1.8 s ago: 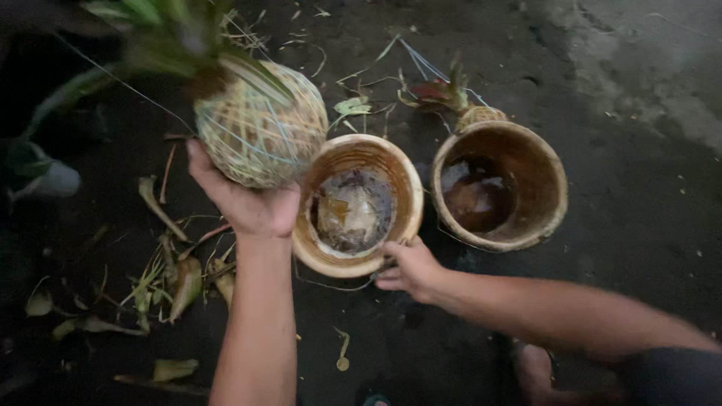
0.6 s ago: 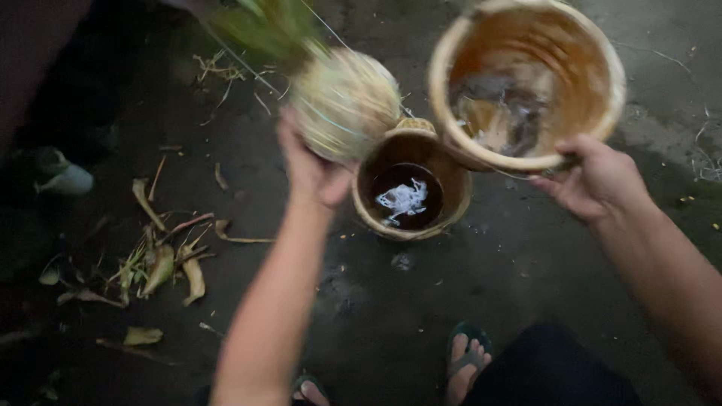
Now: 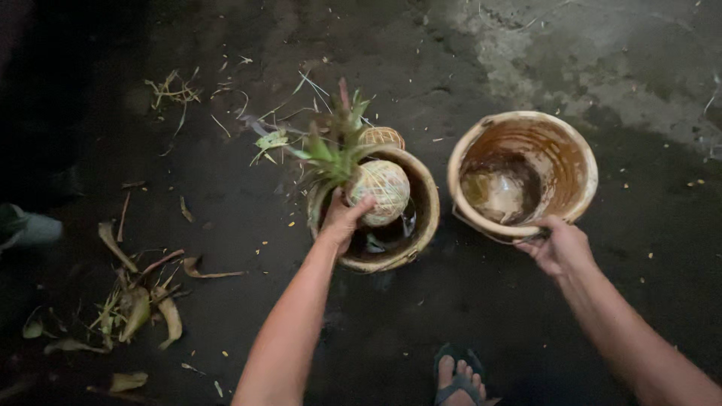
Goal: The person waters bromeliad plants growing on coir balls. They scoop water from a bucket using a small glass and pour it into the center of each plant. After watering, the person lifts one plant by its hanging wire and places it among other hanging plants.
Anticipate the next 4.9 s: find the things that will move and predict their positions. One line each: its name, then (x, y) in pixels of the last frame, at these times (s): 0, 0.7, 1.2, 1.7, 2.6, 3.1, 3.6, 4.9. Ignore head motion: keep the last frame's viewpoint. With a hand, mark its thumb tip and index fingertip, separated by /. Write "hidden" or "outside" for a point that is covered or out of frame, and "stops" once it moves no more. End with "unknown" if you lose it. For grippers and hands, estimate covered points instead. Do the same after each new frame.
green bromeliad on a string-wrapped coir ball: (367, 183) (366, 203) (359, 204) (360, 206) (369, 191) (385, 187) (396, 193) (382, 192)
cream bucket with orange-stained interior: (522, 176) (512, 155) stops
small clear glass: hidden hidden hidden (510, 159) (510, 140) (425, 184) (417, 183) (400, 185)
left hand: (370, 197)/(356, 179) (378, 217)/(331, 195) (376, 216)/(328, 196) (376, 216)/(329, 193) (373, 184)/(353, 172) (390, 161)/(381, 155) (395, 166)/(384, 173) (381, 165)/(370, 160)
right hand: (544, 218)/(536, 213) (515, 196)/(499, 181) (504, 164)/(499, 150) (523, 170)/(518, 150) (488, 161)/(515, 133) (419, 210)/(432, 159) (414, 209)/(424, 158) (400, 209)/(404, 154)

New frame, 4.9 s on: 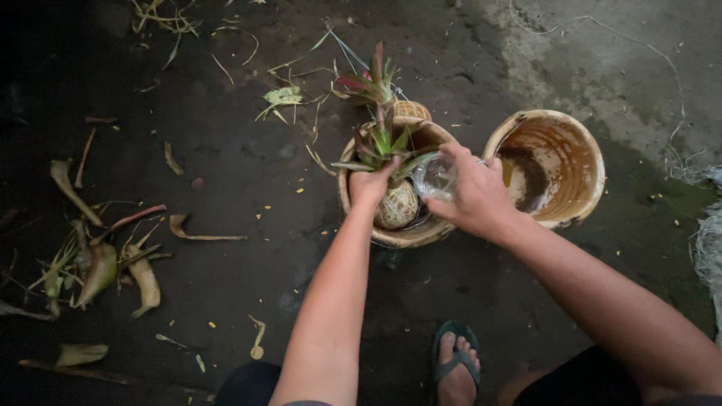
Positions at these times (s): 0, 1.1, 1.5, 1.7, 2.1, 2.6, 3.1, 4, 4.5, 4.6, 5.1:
small clear glass: (435, 178) (437, 172) (439, 170) (460, 152) (509, 112) (496, 177) (499, 167) (444, 168) (442, 171) (440, 170) (436, 168)
left hand: (399, 161)/(384, 155) (398, 165)/(376, 160) (399, 164)/(382, 161) (400, 163)/(385, 158) (393, 163)/(380, 163) (381, 173)/(380, 174) (386, 167)/(376, 165) (388, 164)/(382, 163) (392, 149)/(384, 158) stops
right hand: (429, 203)/(445, 147) (433, 197)/(443, 143) (439, 192)/(440, 140) (442, 183)/(432, 143) (494, 124)/(532, 75) (495, 193)/(502, 176) (492, 184)/(506, 172) (440, 192)/(454, 144) (438, 196)/(452, 147) (437, 195)/(451, 146) (434, 192)/(443, 142)

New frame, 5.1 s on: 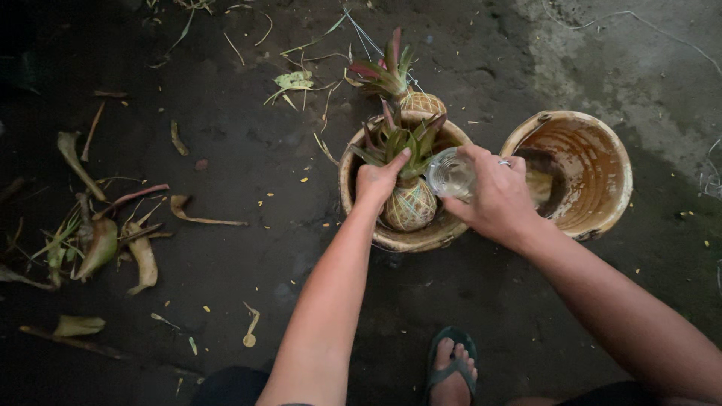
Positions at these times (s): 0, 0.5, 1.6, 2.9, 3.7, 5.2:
green bromeliad on a string-wrapped coir ball: (407, 188) (407, 188) (406, 189) (399, 193) (406, 182) (392, 186)
small clear glass: (452, 175) (451, 171) (449, 170) hidden (514, 168) (482, 167)
left hand: (409, 154)/(399, 164) (407, 153)/(397, 166) (404, 154)/(396, 164) (395, 162)/(383, 172) (400, 154)/(383, 167) (391, 160)/(376, 179)
right hand: (448, 200)/(461, 149) (449, 195)/(463, 144) (449, 194)/(458, 142) (449, 176)/(440, 144) (508, 184)/(517, 164) (468, 190)/(498, 153)

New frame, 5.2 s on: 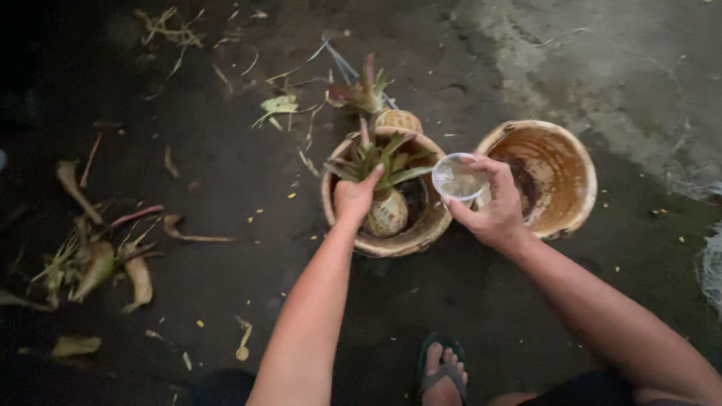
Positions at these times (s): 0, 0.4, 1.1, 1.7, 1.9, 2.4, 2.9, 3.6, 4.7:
small clear glass: (460, 178) (424, 191) (425, 188) (424, 185) (424, 185) (424, 184) (422, 184) stops
right hand: (449, 200)/(474, 164) (419, 213)/(431, 170) (421, 211)/(432, 169) (418, 207)/(431, 166) (419, 208)/(431, 168) (420, 207)/(431, 166) (422, 208)/(426, 162) (423, 203)/(427, 161) (425, 200)/(426, 165)

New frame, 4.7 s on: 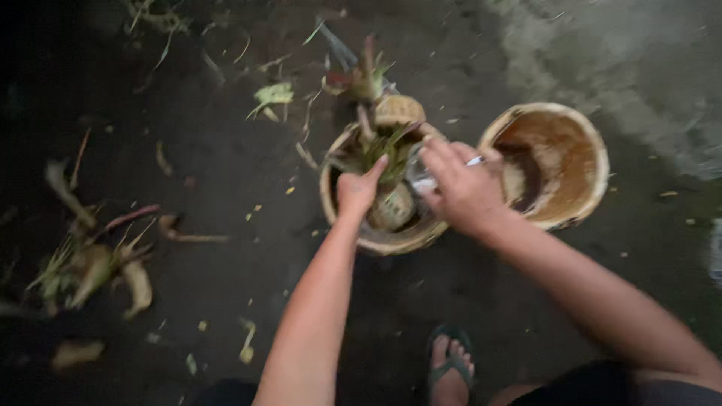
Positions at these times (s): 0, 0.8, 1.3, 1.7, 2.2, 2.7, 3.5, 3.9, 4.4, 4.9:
green bromeliad on a string-wrapped coir ball: (388, 189) (384, 195) (379, 201) (381, 200) (382, 195) (379, 193) (380, 198) stops
small clear glass: (421, 170) (472, 138) (478, 181) (481, 177) (516, 147) (444, 175) (419, 177) (418, 177) (415, 176) (412, 177)
right hand: (427, 190)/(426, 154) (456, 154)/(472, 123) (473, 193)/(484, 176) (475, 194)/(488, 173) (499, 159)/(522, 147) (436, 201)/(455, 152) (419, 200)/(427, 153) (420, 202)/(425, 152) (418, 198)/(421, 153) (417, 197)/(417, 155)

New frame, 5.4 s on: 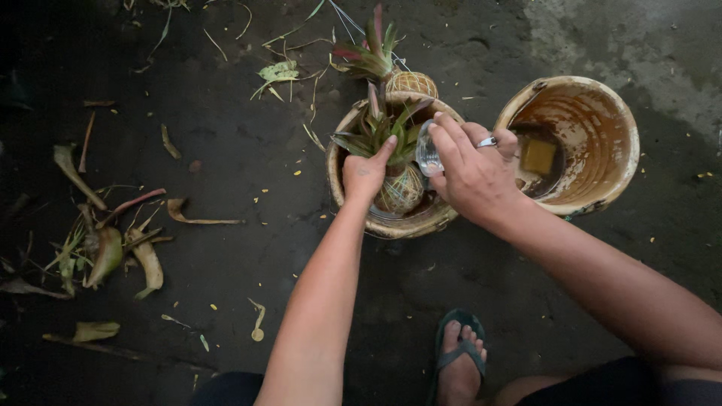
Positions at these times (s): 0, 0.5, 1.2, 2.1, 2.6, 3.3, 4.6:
small clear glass: (430, 149) (452, 131) (510, 140) (524, 131) (431, 151) (428, 150) (424, 149)
left hand: (395, 142)/(381, 164) (396, 137)/(381, 150) (387, 135)/(371, 150) (389, 127)/(379, 141) (391, 129)/(382, 141) (394, 130)/(382, 148) (395, 135)/(383, 156)
right hand: (438, 167)/(434, 126) (455, 139)/(461, 111) (498, 155)/(515, 140) (503, 152)/(542, 114) (429, 174)/(443, 121) (427, 175)/(439, 117) (426, 173)/(433, 112)

